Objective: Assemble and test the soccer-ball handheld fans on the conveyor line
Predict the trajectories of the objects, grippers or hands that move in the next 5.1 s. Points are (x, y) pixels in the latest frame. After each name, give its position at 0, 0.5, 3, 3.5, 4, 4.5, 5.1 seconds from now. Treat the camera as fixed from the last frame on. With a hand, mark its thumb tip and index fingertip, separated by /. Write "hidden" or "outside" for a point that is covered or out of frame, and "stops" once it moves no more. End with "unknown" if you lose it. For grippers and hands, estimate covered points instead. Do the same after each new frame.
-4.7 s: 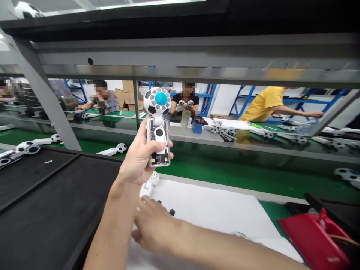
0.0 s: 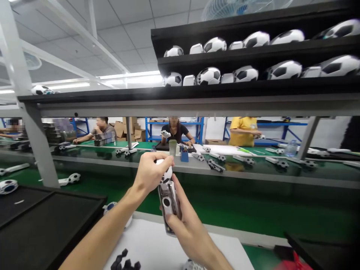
soccer-ball handheld fan: (168, 194) (155, 203) (156, 185) (159, 201) stops
soccer-ball handheld fan: (194, 265) (194, 265) outside outside outside outside outside
left hand: (175, 155)/(173, 167) (169, 182)/(165, 174) (162, 182)/(158, 180) (187, 211)/(185, 206) (166, 260)/(161, 232) outside outside
right hand: (169, 211)/(173, 176) (160, 231)/(169, 182) outside outside outside outside/(196, 262) (133, 264)/(135, 234)

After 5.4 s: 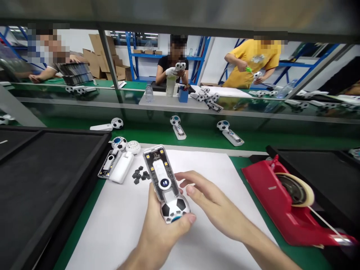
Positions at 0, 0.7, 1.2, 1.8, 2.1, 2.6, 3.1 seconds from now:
soccer-ball handheld fan: (165, 186) (171, 195) (191, 221) (182, 220) (182, 219) (184, 218) (186, 217)
left hand: (193, 212)/(172, 183) (167, 200)/(156, 174) (185, 255)/(184, 214) (183, 247)/(184, 232) (184, 252)/(182, 241) (193, 263)/(189, 238) (201, 254)/(190, 230)
right hand: (185, 182)/(174, 175) (196, 220)/(180, 195) (222, 226)/(186, 219) (194, 212)/(170, 194) (196, 211)/(172, 193) (196, 211)/(176, 194) (197, 210)/(178, 195)

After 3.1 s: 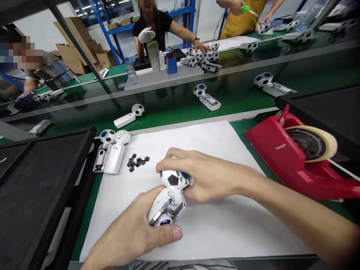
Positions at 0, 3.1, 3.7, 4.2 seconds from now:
soccer-ball handheld fan: (170, 197) hidden (200, 29) (178, 43)
soccer-ball handheld fan: (129, 116) (151, 93) (116, 86) (114, 87)
left hand: (183, 232)/(177, 209) (152, 82)/(155, 87) (110, 69)/(117, 70) (108, 67)/(101, 61)

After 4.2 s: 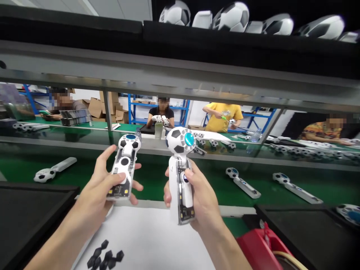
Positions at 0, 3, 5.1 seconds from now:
soccer-ball handheld fan: (124, 167) (88, 152) hidden
soccer-ball handheld fan: (55, 170) hidden (162, 170)
left hand: (131, 170)/(125, 151) (86, 161)/(104, 145) unknown

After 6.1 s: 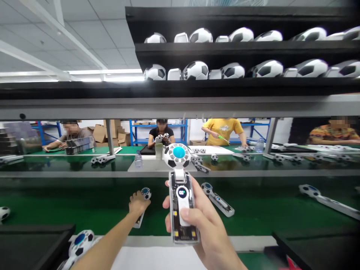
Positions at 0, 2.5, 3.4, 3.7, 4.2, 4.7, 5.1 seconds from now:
soccer-ball handheld fan: hidden (107, 243) (94, 237) (101, 232) (79, 238) (64, 245) (145, 212)
right hand: (180, 205)/(178, 174) (127, 245)/(131, 255) outside/(107, 249) outside/(104, 253) (108, 257)/(110, 239) (115, 248)/(117, 228) (161, 210)/(166, 201)

